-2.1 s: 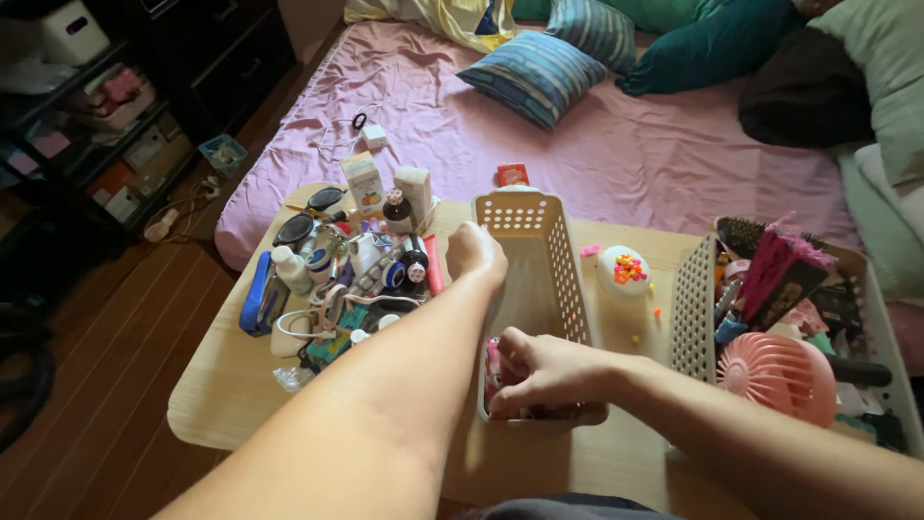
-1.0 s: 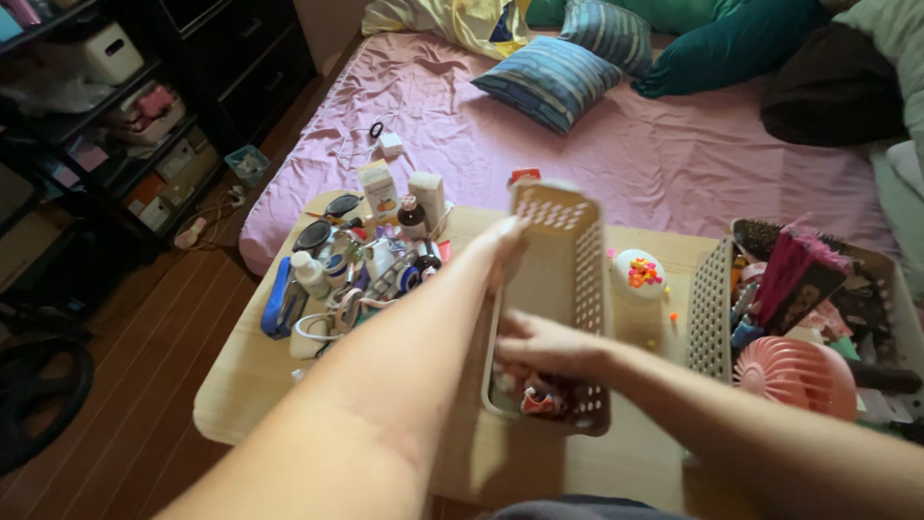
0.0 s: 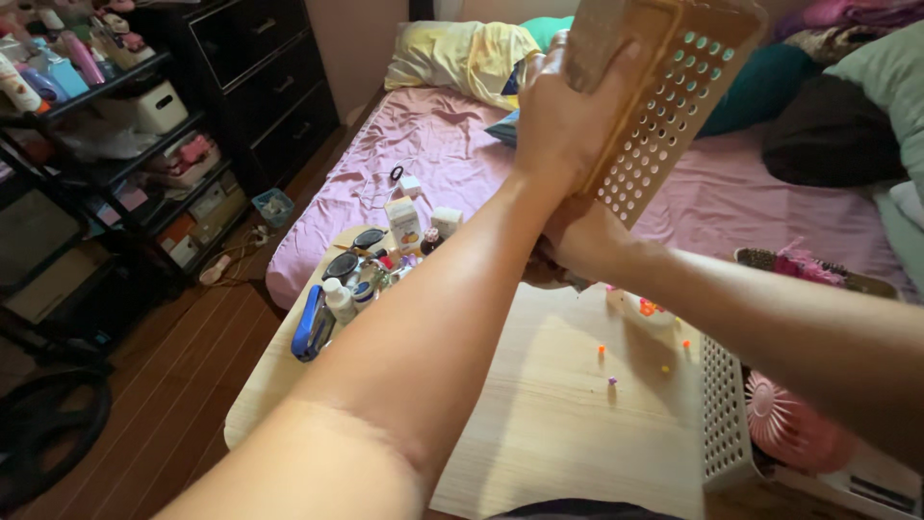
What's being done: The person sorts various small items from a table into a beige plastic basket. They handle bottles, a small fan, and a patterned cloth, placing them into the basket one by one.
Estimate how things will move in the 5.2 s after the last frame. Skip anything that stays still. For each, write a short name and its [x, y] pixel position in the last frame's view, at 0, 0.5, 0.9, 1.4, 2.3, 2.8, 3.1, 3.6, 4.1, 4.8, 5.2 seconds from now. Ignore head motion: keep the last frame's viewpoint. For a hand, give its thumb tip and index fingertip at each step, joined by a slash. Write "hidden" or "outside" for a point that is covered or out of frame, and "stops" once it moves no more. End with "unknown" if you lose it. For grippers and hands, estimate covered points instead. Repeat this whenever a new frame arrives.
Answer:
narrow beige perforated basket: [642, 123] [661, 133] [557, 191] [581, 130] [613, 109] [623, 181] [576, 141] [564, 220] [564, 242] [525, 180] [538, 294]
red patterned cloth: [549, 272] [614, 243] [575, 249] [609, 262] [549, 322] [582, 219] [548, 284] [650, 171] [642, 190] [609, 366] [630, 429]
left hand: [639, 49]/[583, 31] [645, 86]/[582, 50] [563, 108]/[522, 122] [564, 51]/[561, 88] [589, 90]/[550, 42] [586, 100]/[541, 104] [531, 81]/[531, 113] [530, 100]/[537, 158] [538, 133]/[539, 187] [488, 68]/[489, 130] [511, 175]/[498, 218]
right hand: [536, 225]/[534, 241] [522, 246]/[530, 240] [563, 139]/[585, 108] [557, 247]/[560, 235] [524, 272]/[516, 279] [600, 112]/[592, 85] [549, 238]/[533, 228] [554, 76]/[557, 42] [580, 46]/[593, 56] [609, 293]/[600, 314] [620, 332]/[602, 327]

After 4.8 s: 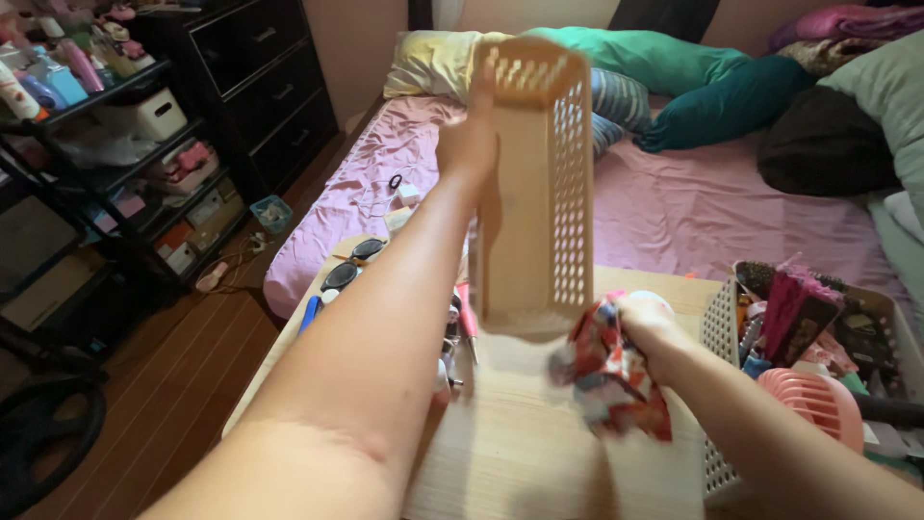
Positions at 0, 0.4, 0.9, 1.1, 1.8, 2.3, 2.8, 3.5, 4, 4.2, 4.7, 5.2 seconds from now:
narrow beige perforated basket: [531, 188] [540, 301] [539, 356] [572, 364] stops
red patterned cloth: [611, 373] [633, 436] [633, 345] [636, 312] [622, 348] [470, 281] [480, 276] [468, 261] [415, 237] [416, 240] [445, 242] [443, 260]
small white carton: [449, 229] [449, 229] [449, 229] [446, 219] [439, 183] hidden hidden hidden hidden hidden hidden hidden
left hand: [491, 73]/[491, 135] [513, 181]/[499, 223] [489, 230]/[482, 250] [463, 206]/[444, 190] [447, 184]/[437, 177] [397, 170]/[447, 166] [421, 183]/[431, 218] [402, 171]/[419, 207] [418, 188]/[387, 190] [400, 169]/[393, 193] [387, 167]/[453, 177] [386, 180]/[430, 218]
right hand: [611, 299]/[602, 320] [623, 338]/[604, 333] [636, 256]/[628, 240] [622, 224]/[619, 208] [575, 297]/[570, 305] [402, 179]/[413, 151] [415, 185]/[423, 192] [402, 199]/[419, 195] [391, 169]/[390, 162] [410, 183]/[413, 172] [425, 172]/[427, 171] [407, 195]/[405, 193]

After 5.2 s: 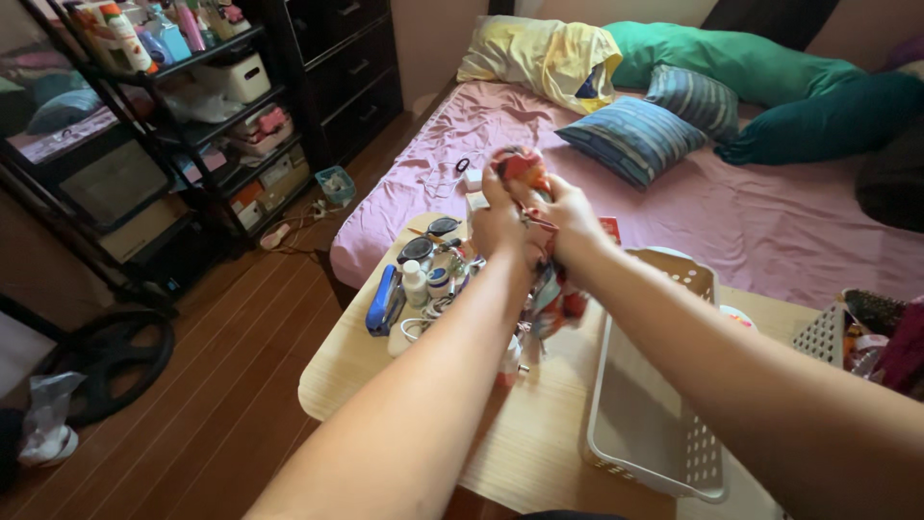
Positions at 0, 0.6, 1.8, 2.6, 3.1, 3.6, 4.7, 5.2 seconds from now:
red patterned cloth: [541, 253] [540, 286] [728, 332] [725, 347] [698, 344] [701, 392] [687, 371] [698, 353]
small white carton: hidden [519, 221] [664, 224] [699, 253] [674, 256] [644, 275] [641, 283] [641, 283]
left hand: [491, 167]/[524, 210] [457, 171]/[498, 197] [680, 154]/[672, 187] [686, 225]/[696, 213] [689, 250]/[682, 227] [644, 259]/[652, 245] [494, 217]/[475, 195] [488, 210]/[468, 196]
right hand: [516, 184]/[511, 182] [563, 198]/[536, 219] [676, 265]/[689, 240] [719, 280]/[699, 282] [683, 287]/[693, 269] [685, 336]/[693, 331] [666, 312]/[677, 312] [653, 287]/[668, 291]

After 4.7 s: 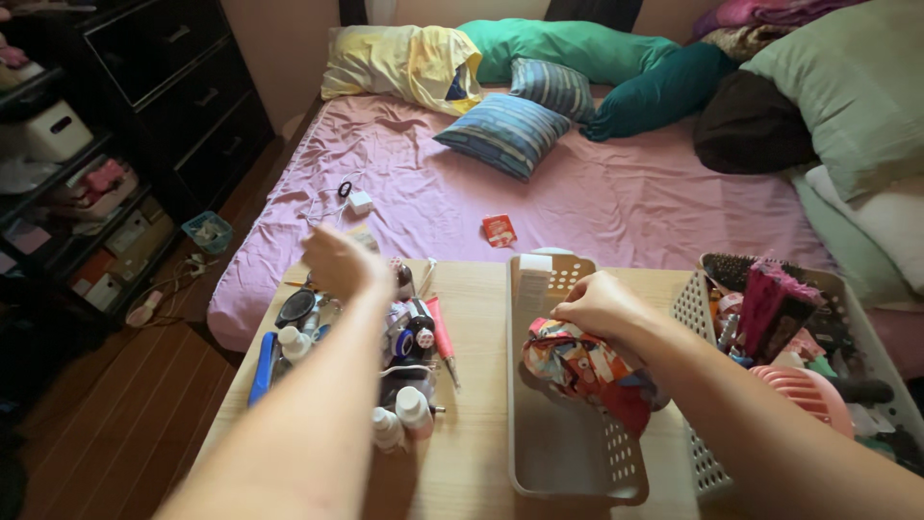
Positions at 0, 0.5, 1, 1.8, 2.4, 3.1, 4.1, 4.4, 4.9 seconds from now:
red patterned cloth: [589, 370] [591, 356] [395, 198] [496, 266] [487, 307] [496, 325] [493, 283] [574, 248] [632, 236]
white and yellow carton: [362, 240] [357, 240] [369, 249] [408, 279] [424, 285] [453, 301] [486, 336] [553, 319] [606, 304]
left hand: [368, 251]/[342, 232] [362, 243]/[338, 232] [412, 203]/[408, 194] [439, 280]/[439, 249] [453, 297]/[451, 257] [421, 208]/[437, 245] [510, 213]/[479, 261] [576, 214]/[561, 245] [609, 240]/[574, 220]
right hand: [557, 316]/[569, 311] [537, 300]/[553, 297] [358, 189]/[371, 144] [456, 215]/[473, 223] [436, 221]/[443, 251] [443, 201]/[425, 233] [504, 203]/[478, 220] [582, 193]/[564, 201] [616, 273]/[609, 210]

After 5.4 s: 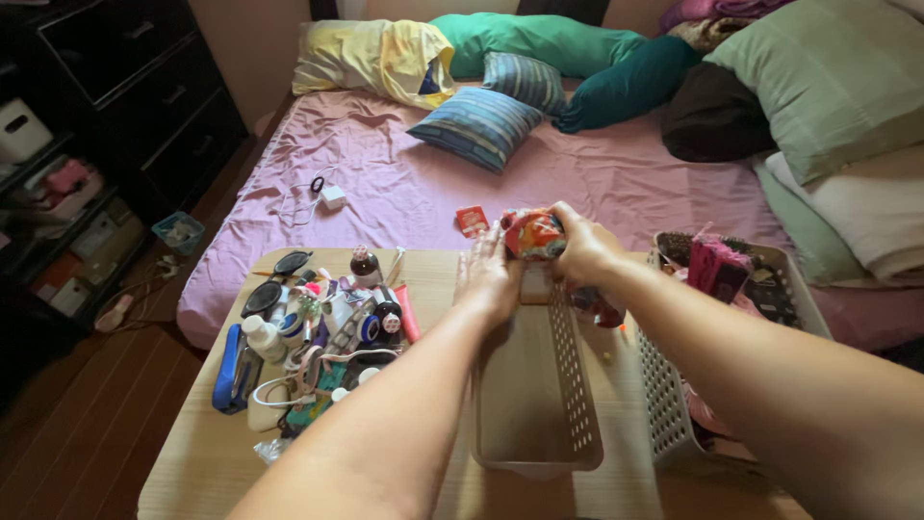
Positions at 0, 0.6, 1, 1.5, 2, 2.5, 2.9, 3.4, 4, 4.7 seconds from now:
red patterned cloth: [546, 243] [532, 240] [532, 150] [425, 254] [442, 296] [454, 304] [481, 339] [532, 267] [506, 311] [528, 236]
white and yellow carton: [536, 282] [515, 267] stops
brown bottle with white label: [365, 269] [365, 269] [377, 238] [395, 188] hidden hidden hidden [473, 287] [478, 289] [484, 291]
left hand: [523, 262]/[499, 223] [484, 256]/[470, 224] [344, 251]/[348, 255] [410, 188]/[398, 211] [409, 211]/[434, 266] [405, 239]/[411, 286] [407, 252]/[407, 300] [481, 261]/[496, 262] [405, 291]/[393, 273] [403, 305]/[376, 252]
right hand: [554, 273]/[551, 219] [541, 260]/[550, 209] [522, 159]/[552, 108] [411, 181]/[393, 214] [421, 218]/[422, 226] [422, 244]/[435, 253] [428, 272]/[431, 290] [486, 241]/[490, 228] [501, 299]/[483, 257] [511, 201]/[533, 173]

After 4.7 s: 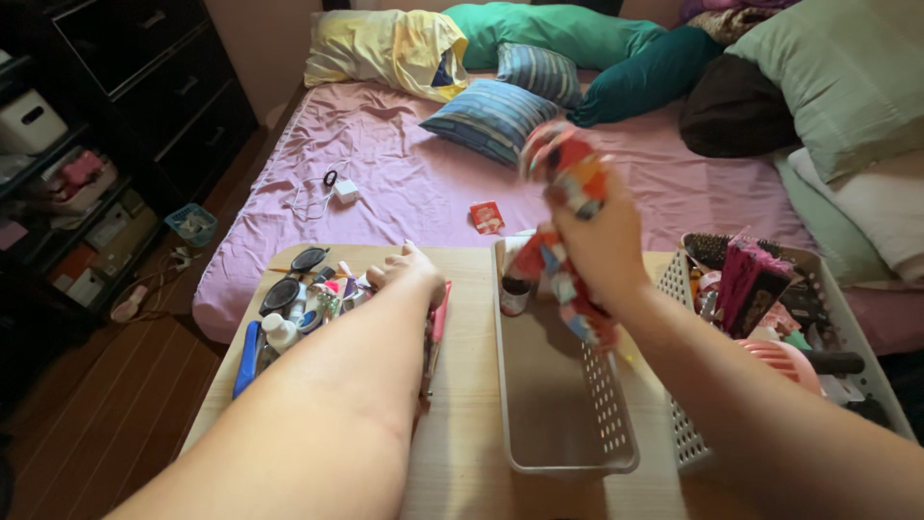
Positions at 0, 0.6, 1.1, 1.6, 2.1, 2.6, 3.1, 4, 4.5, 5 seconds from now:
red patterned cloth: [566, 238] [464, 281] [502, 320] [481, 278] [638, 326] [637, 349] [587, 334] [490, 393] [483, 290] [519, 289]
dark bottle with white label: hidden hidden hidden hidden [560, 270] [560, 302] [542, 305] [542, 324] [542, 324] hidden
pink bottle with white cap: [398, 406] [398, 406] [398, 406] [398, 406] [398, 406] [398, 406] [398, 406] [402, 389] [423, 333] [441, 282]
left hand: [428, 305]/[400, 251] [442, 242]/[430, 250] [420, 230]/[421, 237] [473, 299]/[485, 312] [543, 268]/[554, 272] [561, 300]/[571, 303] [561, 330]/[565, 334] [389, 287]/[386, 300] [438, 221]/[458, 246] [423, 203]/[446, 246]
right hand: [549, 201]/[572, 172] [438, 225]/[438, 236] [451, 243]/[448, 269] [484, 230]/[465, 230] [601, 258]/[610, 216] [566, 296]/[570, 259] [532, 271]/[537, 246] [406, 363]/[390, 331] [434, 193]/[430, 204] [435, 193]/[432, 205]

